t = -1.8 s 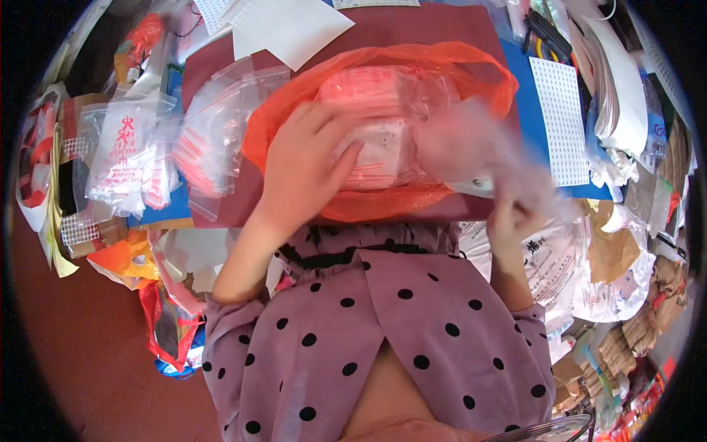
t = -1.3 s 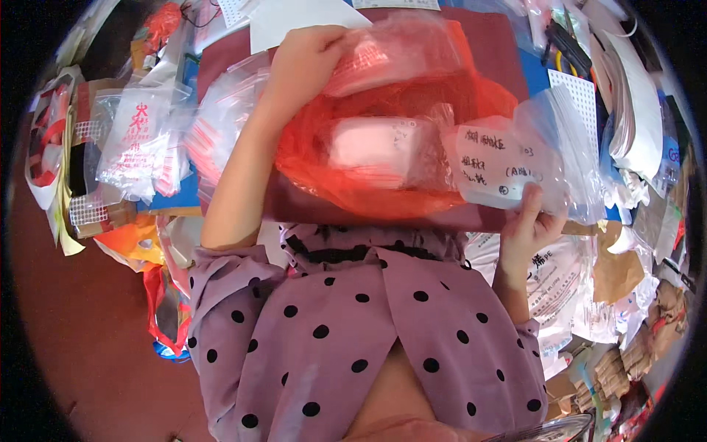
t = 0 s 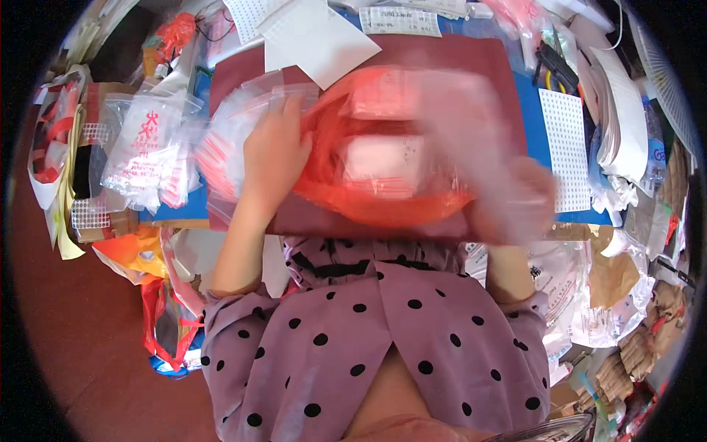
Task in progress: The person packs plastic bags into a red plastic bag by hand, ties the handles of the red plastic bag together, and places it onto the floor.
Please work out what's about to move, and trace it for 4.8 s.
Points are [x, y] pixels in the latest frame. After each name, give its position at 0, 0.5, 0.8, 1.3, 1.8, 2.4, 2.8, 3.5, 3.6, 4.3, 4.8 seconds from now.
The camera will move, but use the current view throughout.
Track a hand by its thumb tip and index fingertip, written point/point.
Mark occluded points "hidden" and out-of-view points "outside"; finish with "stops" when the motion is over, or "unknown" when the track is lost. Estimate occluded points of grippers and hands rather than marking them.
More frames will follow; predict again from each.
red plastic bag: [387, 149] [375, 151] [364, 147] [386, 142] [437, 145] [575, 151] [601, 128] [618, 172] [627, 212] [461, 205] [450, 196]
clear zip bag with handwritten label: [475, 149] [396, 123] [394, 133] [405, 153] [454, 132] hidden hidden hidden hidden hidden hidden
clear pack of small bags with red print: [389, 94] [389, 94] [389, 94] [436, 94] hidden hidden hidden hidden hidden hidden hidden
left hand: [310, 130]/[305, 104] [272, 127]/[276, 124] [271, 140]/[287, 114] [231, 151]/[255, 133] [280, 129]/[285, 93] outside [510, 165]/[536, 1] outside outside [393, 255]/[423, 245] [374, 224]/[405, 201]
right hand: [488, 175]/[502, 157] [433, 146]/[423, 148] [489, 112]/[497, 115] [544, 71]/[537, 65] [615, 176]/[606, 161] unknown

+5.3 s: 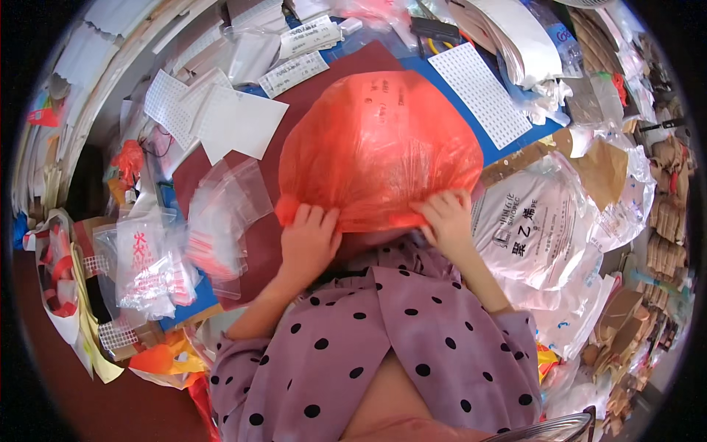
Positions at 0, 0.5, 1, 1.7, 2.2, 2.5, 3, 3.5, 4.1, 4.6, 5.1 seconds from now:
red plastic bag: [380, 149] [392, 159] [399, 146] [397, 143] [387, 143] [384, 146] [385, 144] [386, 141] [380, 152] [424, 164] [453, 183]
left hand: [336, 232]/[338, 209] [349, 275]/[368, 267] [383, 234]/[393, 203] [407, 240]/[420, 210] [388, 236]/[396, 233] [386, 239]/[394, 234] [385, 228]/[381, 215] [332, 244]/[346, 227] [333, 164]/[333, 143] [389, 222]/[380, 197] [406, 217]/[412, 195]
right hand: [422, 223]/[414, 201] [417, 259]/[427, 231] [437, 222]/[452, 200] [392, 235]/[386, 208] [399, 256]/[405, 236] [393, 208]/[391, 203] [405, 223]/[417, 215] [446, 195]/[468, 163] [389, 219]/[395, 175] [459, 215]/[465, 191] [475, 235]/[478, 224]

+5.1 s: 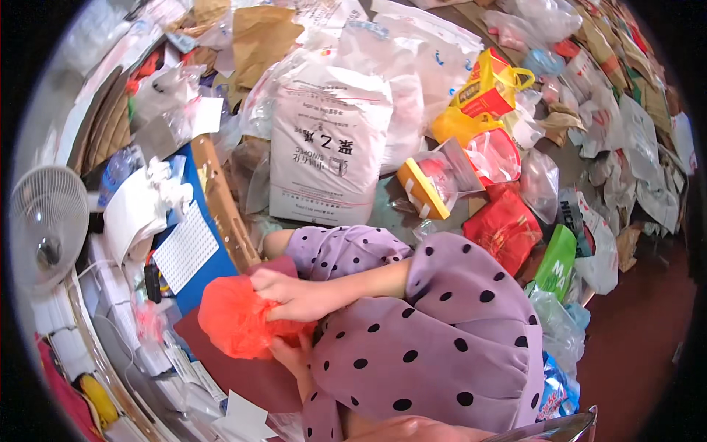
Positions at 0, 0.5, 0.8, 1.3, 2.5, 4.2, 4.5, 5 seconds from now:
red plastic bag: [245, 316] [422, 188] [497, 124] [448, 130] [206, 331] [204, 329] [200, 327] [421, 188]
left hand: [293, 329]/[274, 323] [368, 277]/[364, 253] [335, 274]/[329, 262] [404, 171]/[351, 105] [168, 360]/[167, 353] [162, 354]/[162, 350] [136, 340]/[122, 327] [473, 321]/[508, 294]
right hand: [269, 322]/[262, 314] [424, 173]/[417, 168] [518, 106]/[512, 101] [438, 124]/[422, 112] [168, 225]/[179, 236] [171, 255]/[178, 259] [171, 305]/[161, 298] [434, 186]/[429, 186]

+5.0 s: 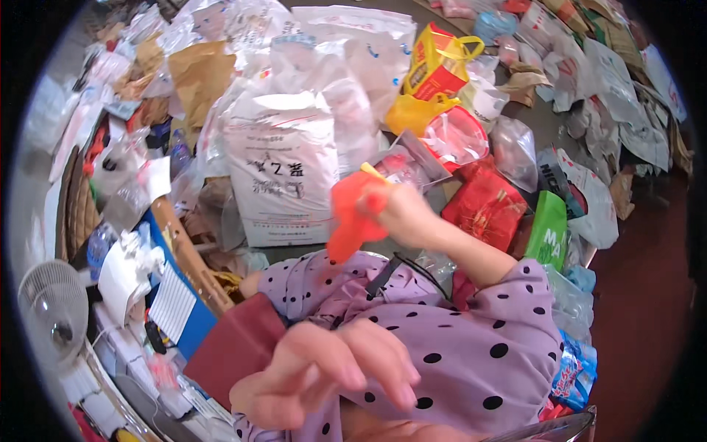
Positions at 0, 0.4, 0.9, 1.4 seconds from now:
red plastic bag: [356, 212] [489, 114] [472, 128] [472, 128]
left hand: [286, 415]/[350, 386] [300, 330]/[433, 287] [243, 344]/[353, 299] outside
right hand: [372, 205]/[368, 205] [518, 89]/[517, 92] [434, 174]/[434, 167] [320, 230]/[316, 226]

